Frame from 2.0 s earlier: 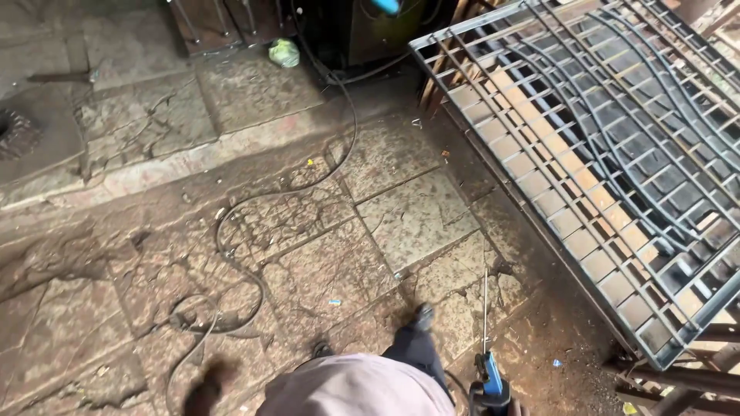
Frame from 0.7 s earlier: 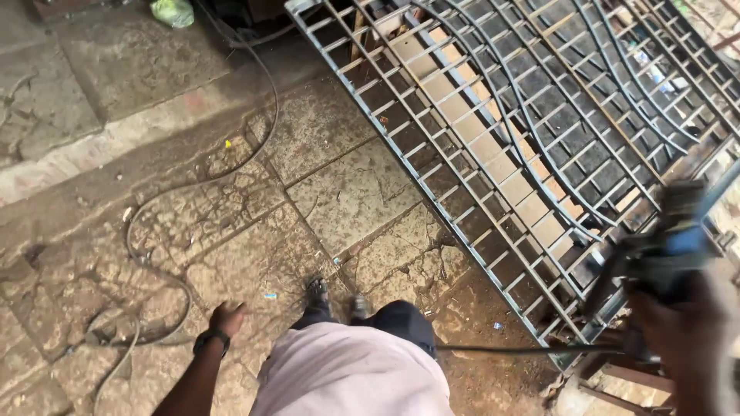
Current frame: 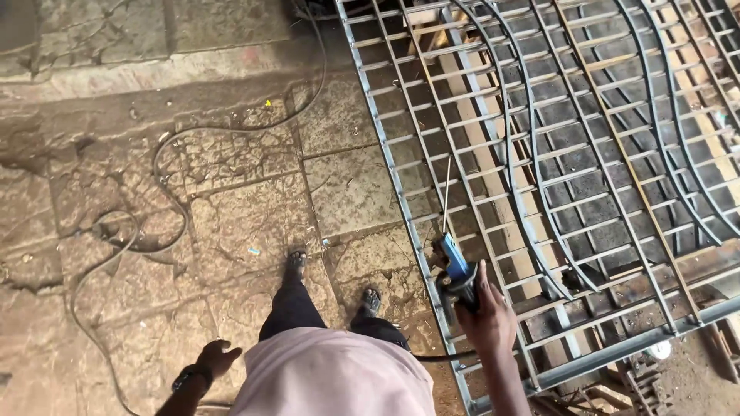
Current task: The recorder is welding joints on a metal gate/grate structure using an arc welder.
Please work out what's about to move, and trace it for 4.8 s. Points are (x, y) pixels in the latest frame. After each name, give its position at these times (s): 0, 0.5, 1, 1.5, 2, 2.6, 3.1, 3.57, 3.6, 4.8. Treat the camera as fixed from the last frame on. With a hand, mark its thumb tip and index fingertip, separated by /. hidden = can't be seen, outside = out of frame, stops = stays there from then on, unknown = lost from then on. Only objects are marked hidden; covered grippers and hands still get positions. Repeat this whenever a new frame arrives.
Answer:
blue and black welding electrode holder with rod: (457, 269) (450, 249) (449, 246) (448, 245) (450, 245) (450, 245) (452, 245) (445, 253) (443, 254) (426, 256)
left hand: (245, 346)/(230, 340) (256, 356)/(243, 353) (252, 357)/(238, 357) (250, 356)/(237, 356) (252, 354)/(239, 355) (256, 354)/(244, 355) (257, 352)/(244, 353) stops
right hand: (467, 300)/(487, 266) (453, 282)/(475, 241) (453, 277)/(474, 239) (451, 278)/(473, 237) (451, 278)/(475, 236) (451, 279)/(475, 236) (451, 281)/(476, 242) (451, 284)/(474, 248) (449, 283)/(472, 248) (435, 288)/(451, 245)

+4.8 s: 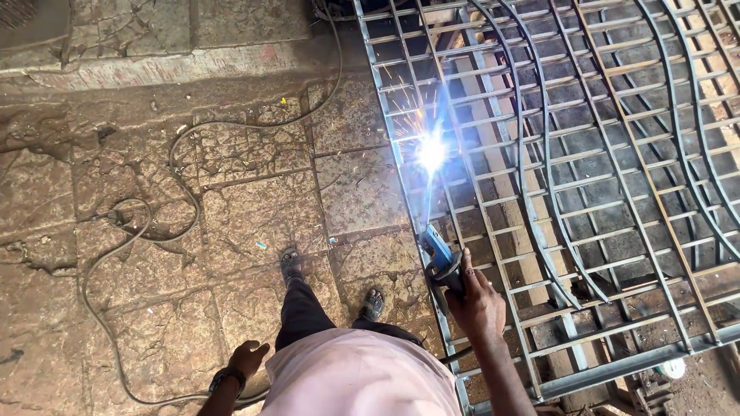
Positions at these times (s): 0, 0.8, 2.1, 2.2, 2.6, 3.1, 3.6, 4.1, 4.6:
blue and black welding electrode holder with rod: (442, 259) (444, 258) (476, 316) (472, 314) (473, 310) (474, 311) (475, 310) (477, 307) (460, 319)
left hand: (270, 343)/(258, 342) (271, 343)/(259, 341) (274, 324)/(262, 320) (273, 325)/(262, 320) (274, 327)/(262, 321) (275, 326)/(264, 320) (276, 324)/(265, 319) (277, 325)/(265, 322) (271, 320)/(264, 324)
right hand: (449, 293)/(469, 249) (451, 294)/(469, 250) (479, 348)/(510, 318) (478, 344)/(507, 315) (473, 346)/(506, 308) (470, 347)/(505, 307) (471, 345)/(506, 306) (471, 344)/(506, 303) (461, 352)/(492, 313)

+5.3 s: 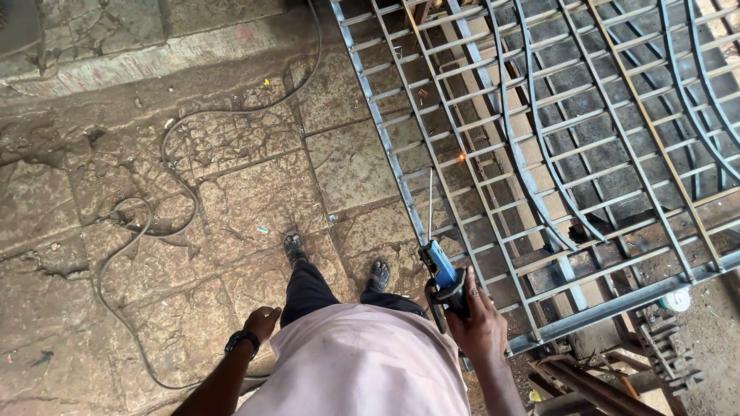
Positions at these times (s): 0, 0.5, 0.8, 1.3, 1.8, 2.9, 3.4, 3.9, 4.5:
blue and black welding electrode holder with rod: (444, 277) (445, 275) (445, 276) (444, 276) (445, 275) (470, 344) (492, 305) (488, 288) (488, 283)
left hand: (281, 308)/(272, 310) (281, 311)/(273, 312) (282, 311)/(274, 312) (283, 313)/(276, 313) (284, 315)/(276, 315) (260, 302)/(252, 302) (265, 328)/(261, 335) (274, 354)/(268, 358) (271, 363)/(264, 367)
right hand: (448, 313)/(472, 270) (448, 313)/(473, 267) (448, 313)/(473, 267) (448, 315)/(472, 268) (450, 313)/(474, 266) (467, 381)/(502, 343) (493, 341)/(521, 298) (496, 319)/(515, 281) (492, 318)/(513, 276)

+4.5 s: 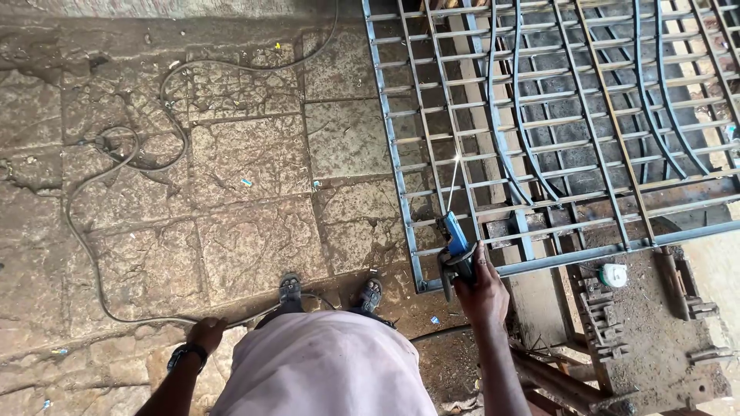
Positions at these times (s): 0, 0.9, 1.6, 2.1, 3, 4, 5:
blue and black welding electrode holder with rod: (458, 248) (457, 246) (456, 247) (447, 252) (439, 247) stops
right hand: (456, 282)/(481, 243) (453, 279)/(479, 242) (453, 278)/(478, 244) (451, 281)/(476, 245) (444, 279)/(465, 240) (438, 274)/(458, 238) (438, 278)/(461, 239)

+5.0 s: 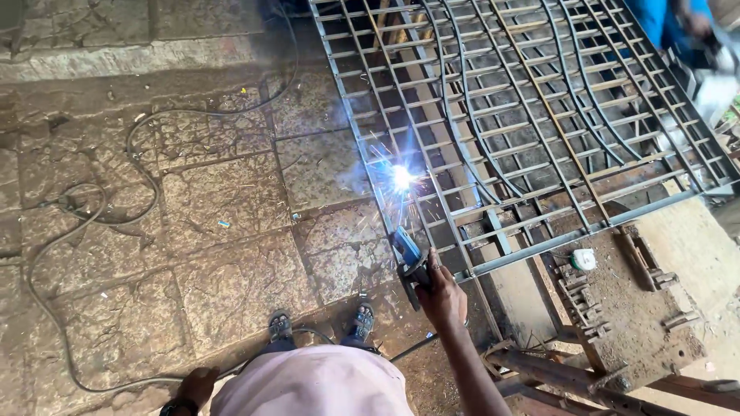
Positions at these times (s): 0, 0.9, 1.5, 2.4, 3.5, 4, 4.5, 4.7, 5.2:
blue and black welding electrode holder with rod: (410, 259) (419, 298) (423, 300) (423, 298) (423, 295) (406, 307) stops
left hand: (222, 363)/(209, 368) (207, 343)/(198, 346) (206, 341)/(196, 342) (206, 341)/(196, 342) (206, 340)/(199, 342) (209, 340)/(201, 342) (207, 341)/(200, 343) (207, 341)/(201, 343) (210, 341)/(205, 347)
right hand: (417, 290)/(433, 249) (420, 330)/(443, 288) (423, 336)/(448, 294) (422, 332)/(449, 290) (419, 329)/(447, 289) (409, 338)/(431, 303) stops

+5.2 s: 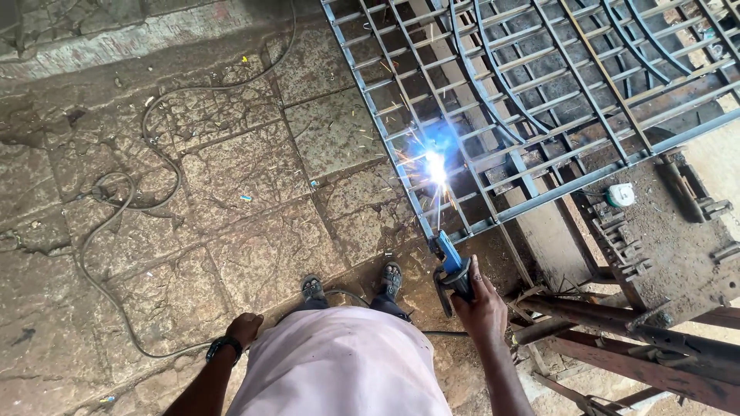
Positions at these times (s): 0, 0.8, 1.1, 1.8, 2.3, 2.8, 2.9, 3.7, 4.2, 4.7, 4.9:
blue and black welding electrode holder with rod: (452, 267) (460, 271) (459, 274) (528, 341) (599, 389) (654, 274) (640, 260) (557, 227) stops
left hand: (264, 313)/(259, 319) (268, 314)/(263, 323) (268, 312)/(262, 324) (263, 293)/(258, 294) (271, 320)/(265, 331) (299, 393)/(291, 403) (304, 388)/(297, 402) (317, 393)/(310, 398) (317, 377)/(310, 381) stops
right hand: (456, 300)/(477, 260) (461, 304)/(483, 261) (459, 302)/(481, 263) (508, 352)/(526, 335) (603, 393)/(590, 380) (656, 286)/(634, 264) (644, 271)/(622, 247) (555, 232)/(557, 224) (552, 237)/(564, 222) (550, 240)/(555, 228) (553, 235)/(547, 233)

